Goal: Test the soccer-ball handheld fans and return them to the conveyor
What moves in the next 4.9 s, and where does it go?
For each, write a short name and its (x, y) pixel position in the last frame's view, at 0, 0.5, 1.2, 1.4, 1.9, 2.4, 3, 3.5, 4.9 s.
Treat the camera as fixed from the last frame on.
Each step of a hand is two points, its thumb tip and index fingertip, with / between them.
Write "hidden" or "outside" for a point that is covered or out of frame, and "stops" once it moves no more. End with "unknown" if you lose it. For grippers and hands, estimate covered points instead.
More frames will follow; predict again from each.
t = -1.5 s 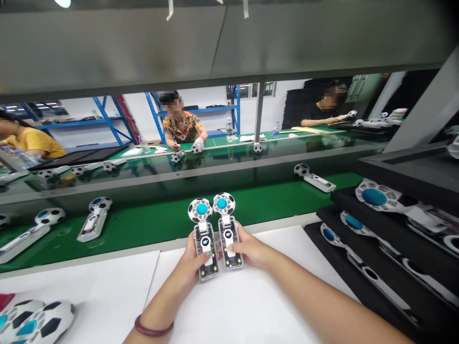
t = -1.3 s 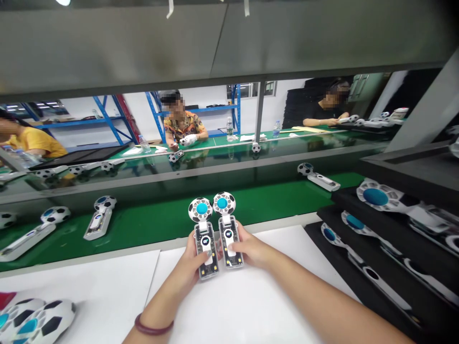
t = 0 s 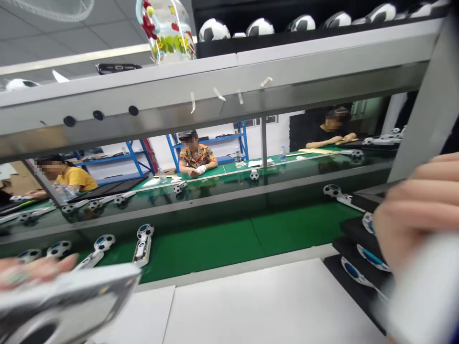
soccer-ball handheld fan: (261, 235) (269, 214) (250, 218) stops
soccer-ball handheld fan: (143, 245) (143, 245) (164, 236) (166, 237) (144, 249) (163, 236) (220, 220) (204, 250) (215, 279)
soccer-ball handheld fan: (95, 252) (95, 252) (95, 252) (95, 252) (133, 247) (165, 233) (241, 220) (242, 234) (233, 275)

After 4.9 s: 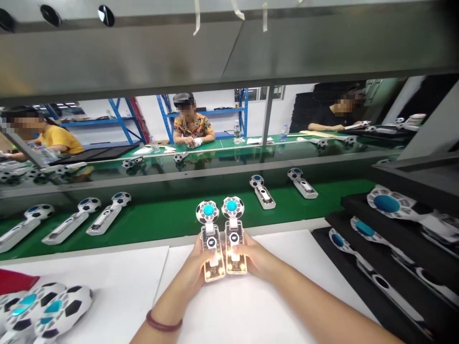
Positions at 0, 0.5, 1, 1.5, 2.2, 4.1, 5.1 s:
soccer-ball handheld fan: (210, 240) (212, 240) (211, 240) (212, 240) (212, 240) (197, 198) (260, 197)
soccer-ball handheld fan: (235, 235) (236, 235) (236, 234) (235, 234) (235, 234) (268, 181) (305, 188)
soccer-ball handheld fan: (109, 213) (109, 213) (109, 213) (109, 213) (109, 213) (109, 213) (182, 206)
soccer-ball handheld fan: (72, 221) (72, 221) (72, 221) (72, 221) (72, 221) (72, 221) (165, 204)
left hand: (220, 249)/(212, 226) (221, 247)/(211, 226) (219, 244)/(211, 227) (221, 249)/(212, 228) (221, 249)/(213, 227) (207, 187)/(203, 185) (175, 213)/(173, 218)
right hand: (231, 250)/(227, 229) (232, 246)/(227, 228) (233, 248)/(227, 227) (232, 249)/(228, 228) (230, 250)/(229, 228) (250, 176)/(251, 174) (226, 212)/(226, 198)

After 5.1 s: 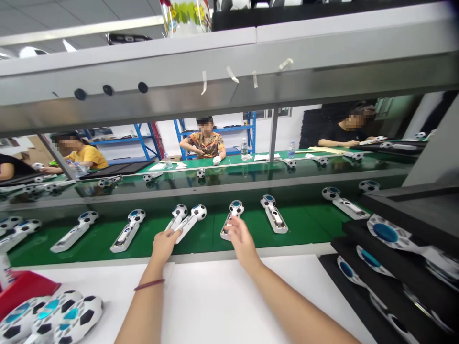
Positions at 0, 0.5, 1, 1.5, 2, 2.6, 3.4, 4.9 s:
soccer-ball handheld fan: (189, 224) (229, 193) (218, 240) (213, 257) (212, 265) (213, 264) (215, 264) hidden
soccer-ball handheld fan: (174, 221) (253, 208) (246, 224) (241, 257) (237, 259) (237, 260) (238, 261) hidden
left hand: (183, 229)/(181, 234) (221, 228)/(219, 199) (217, 215)/(226, 216) (221, 258)/(209, 240) (221, 274)/(219, 260) (223, 274)/(220, 265) (225, 280)/(220, 261) unknown
right hand: (229, 231)/(231, 217) (246, 196)/(247, 185) (243, 199)/(241, 196) (233, 256)/(236, 236) (235, 275)/(233, 251) (235, 274)/(233, 250) (236, 281)/(232, 253) unknown

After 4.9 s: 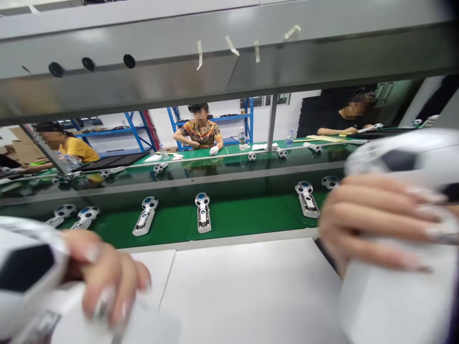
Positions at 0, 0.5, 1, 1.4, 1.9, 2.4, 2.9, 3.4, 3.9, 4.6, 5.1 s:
soccer-ball handheld fan: hidden hidden (253, 197) (338, 182) stops
soccer-ball handheld fan: (203, 212) (203, 212) (203, 212) (227, 211) (240, 207) (241, 243) (221, 252) (221, 252) (223, 251) (220, 254) (219, 254)
soccer-ball handheld fan: (146, 216) (146, 216) (146, 216) (166, 210) (157, 202) (186, 258) (191, 250) (191, 248) (194, 248) stops

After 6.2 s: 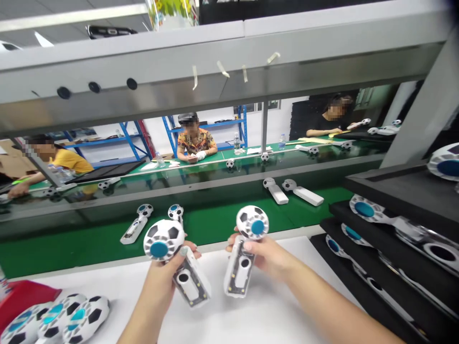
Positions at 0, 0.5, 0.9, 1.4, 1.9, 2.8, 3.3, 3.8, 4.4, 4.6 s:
soccer-ball handheld fan: (245, 249) (258, 216) (264, 198) (275, 200) stops
soccer-ball handheld fan: (178, 262) (207, 230) (217, 218) (317, 199) stops
soccer-ball handheld fan: (176, 215) (176, 215) (176, 215) (197, 216) (180, 218) (211, 239) (211, 241) (208, 244) stops
soccer-ball handheld fan: (137, 224) (137, 224) (137, 224) (137, 224) (171, 210) hidden hidden (231, 228) (226, 233) (226, 233)

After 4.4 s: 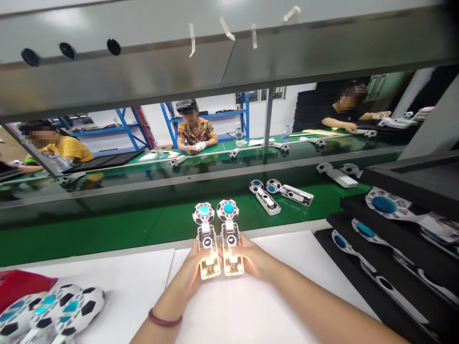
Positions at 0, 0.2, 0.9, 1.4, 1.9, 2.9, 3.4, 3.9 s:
soccer-ball handheld fan: (207, 240) (207, 240) (207, 240) (207, 240) (208, 241) (168, 272) (174, 233) (178, 213)
soccer-ball handheld fan: hidden hidden hidden (236, 234) hidden hidden hidden (294, 190)
left hand: (216, 248)/(213, 234) (216, 248)/(213, 233) (215, 247)/(212, 233) (216, 250)/(211, 236) (217, 251)/(211, 235) (181, 245)/(187, 228) unknown
right hand: (229, 250)/(224, 233) (228, 250)/(224, 233) (229, 249)/(225, 233) (230, 256)/(226, 234) (231, 256)/(225, 233) (246, 242)/(235, 222) unknown

